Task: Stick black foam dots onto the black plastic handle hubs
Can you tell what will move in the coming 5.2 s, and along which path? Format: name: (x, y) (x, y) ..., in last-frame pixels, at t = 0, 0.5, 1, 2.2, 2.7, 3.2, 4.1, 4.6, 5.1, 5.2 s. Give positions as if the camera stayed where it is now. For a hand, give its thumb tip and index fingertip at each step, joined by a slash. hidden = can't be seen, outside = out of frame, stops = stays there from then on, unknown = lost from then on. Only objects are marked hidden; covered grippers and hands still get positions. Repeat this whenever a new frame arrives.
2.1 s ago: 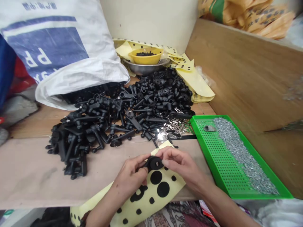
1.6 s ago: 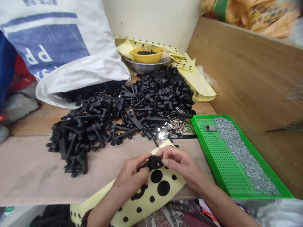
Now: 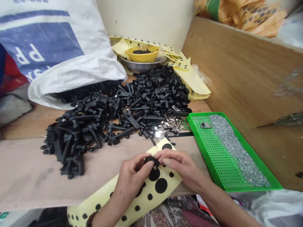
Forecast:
yellow backing sheet with black foam dots: (141, 195) (141, 195) (138, 183) (133, 180) (126, 180) (142, 185) stops
black plastic crank handle: (147, 164) (142, 173) hidden hidden hidden hidden hidden hidden hidden hidden
black plastic crank handle: (120, 135) (120, 135) (120, 135) (120, 135) (120, 135) (114, 130) (146, 150) (148, 154) (152, 157) (151, 158)
black foam ring pad: (152, 162) (145, 171) hidden hidden hidden hidden hidden hidden hidden hidden
black foam ring pad: hidden (180, 165) (180, 165) (178, 165) (175, 169) (169, 167) (158, 164) (159, 156) stops
left hand: (154, 162)/(153, 159) (145, 178)/(146, 168) (137, 198)/(148, 184) (172, 176)/(177, 167) (174, 181)/(175, 173) (118, 142)/(124, 131) (135, 151)/(142, 147) (151, 161)/(152, 149) (151, 165)/(159, 151) (151, 166)/(160, 152)
right hand: (162, 161)/(159, 164) (151, 174)/(138, 172) (185, 163)/(179, 166) (184, 163)/(182, 169) (184, 171)/(186, 179) unknown

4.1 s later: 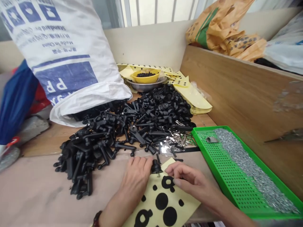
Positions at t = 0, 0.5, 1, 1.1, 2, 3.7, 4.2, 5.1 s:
yellow backing sheet with black foam dots: (156, 205) (156, 205) (156, 205) (156, 205) (156, 205) (156, 205) (131, 208) (127, 209)
black plastic crank handle: (154, 166) (157, 172) (161, 176) (161, 176) (161, 178) hidden hidden hidden
black foam ring pad: (168, 182) (169, 174) (168, 174) (167, 175) (167, 176) hidden hidden hidden
black foam ring pad: (182, 178) (182, 178) (182, 178) (182, 178) (182, 178) (182, 178) (175, 184) (172, 191)
left hand: (144, 168)/(151, 164) (160, 179)/(161, 166) (161, 183)/(168, 169) (162, 185)/(169, 169) (165, 182)/(169, 172) unknown
right hand: (172, 179)/(181, 185) (176, 171)/(182, 178) (174, 173)/(180, 178) (174, 174)/(179, 178) (173, 176)/(178, 180) (189, 180)/(183, 181) (186, 183)/(180, 185) (185, 193)/(188, 203)

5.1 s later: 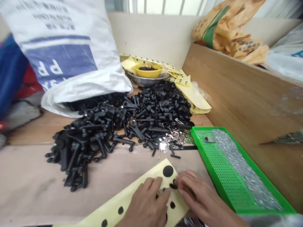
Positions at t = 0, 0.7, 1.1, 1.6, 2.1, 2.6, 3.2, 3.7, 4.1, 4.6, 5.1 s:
yellow backing sheet with black foam dots: (125, 202) (163, 184) stops
black plastic crank handle: (124, 141) (116, 142) (123, 152) (157, 156) (160, 154) (161, 157) (161, 158) (161, 159) (161, 157) (160, 159) (161, 161)
black foam ring pad: (174, 185) (166, 187) (166, 181) (170, 155) (169, 152) (170, 154) (171, 155) (170, 156) (168, 155) (167, 157) (167, 158)
left hand: (156, 199)/(166, 189) (125, 151)/(123, 155) (122, 159)/(126, 146) (159, 164)/(159, 153) (161, 162)/(165, 151) (161, 164)/(168, 152) (168, 163)/(173, 154) (161, 166)/(169, 153) (156, 166)/(167, 154) (156, 167)/(170, 155) (161, 167)/(170, 156)
right hand: (180, 187)/(183, 196) (174, 184)/(176, 190) (170, 178)/(178, 184) (170, 157)/(176, 162) (172, 154)/(177, 158) (173, 153)/(177, 158) (174, 154)/(178, 159) (174, 155)/(179, 161) (173, 154)/(178, 161) (171, 157)/(176, 162) (171, 158)/(176, 164)

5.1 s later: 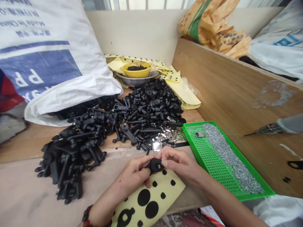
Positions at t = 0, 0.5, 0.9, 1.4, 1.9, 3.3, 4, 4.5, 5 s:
yellow backing sheet with black foam dots: (146, 198) (146, 198) (146, 198) (146, 198) (146, 198) (146, 198) (146, 198) (146, 198) (128, 208)
black plastic crank handle: (151, 166) (151, 169) (150, 171) (148, 175) (150, 172) (149, 175) (145, 170) (131, 199) hidden
black foam ring pad: (156, 165) (156, 167) (156, 169) (156, 169) (155, 170) (155, 170) (149, 168) (137, 187) hidden
left hand: (153, 172)/(163, 159) (155, 172)/(163, 163) (156, 173)/(163, 167) (150, 167)/(159, 164) (157, 171)/(164, 167) (151, 167)/(160, 170) (149, 167)/(149, 166) (133, 188)/(136, 183) (121, 212)/(127, 193)
right hand: (162, 162)/(167, 167) (162, 164)/(166, 168) (161, 167)/(165, 170) (162, 167)/(167, 172) (161, 167)/(165, 171) (159, 168)/(164, 171) (161, 163)/(154, 161) (144, 190)/(130, 180) (162, 170)/(156, 170)

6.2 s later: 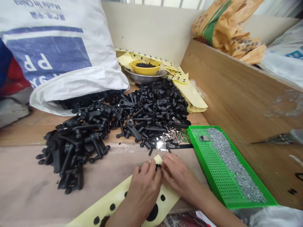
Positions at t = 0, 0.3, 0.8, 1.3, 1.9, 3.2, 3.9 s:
yellow backing sheet with black foam dots: (125, 199) (124, 196) (144, 180) stops
black plastic crank handle: (135, 132) (135, 132) (131, 127) (131, 156) (139, 162) (151, 172) (152, 172)
black foam ring pad: (159, 167) (157, 169) (157, 177) (161, 174) (158, 170) stops
left hand: (156, 175)/(159, 169) (154, 184)/(158, 174) (130, 126)/(127, 116) (134, 156)/(132, 142) (141, 168)/(143, 159) (150, 166)/(159, 163) (153, 168)/(161, 165)
right hand: (165, 165)/(164, 172) (165, 170)/(164, 176) (170, 175)/(164, 179) (167, 171)/(173, 175) (163, 168)/(169, 172) stops

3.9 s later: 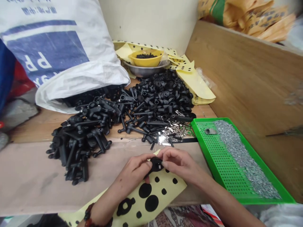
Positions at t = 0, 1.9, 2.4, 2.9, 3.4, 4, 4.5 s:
yellow backing sheet with black foam dots: (140, 199) (127, 205) (137, 174) (159, 73) outside outside outside
right hand: (163, 163)/(168, 168) (173, 210)/(157, 193) (182, 181)/(163, 172) (230, 20)/(216, 10) outside outside outside

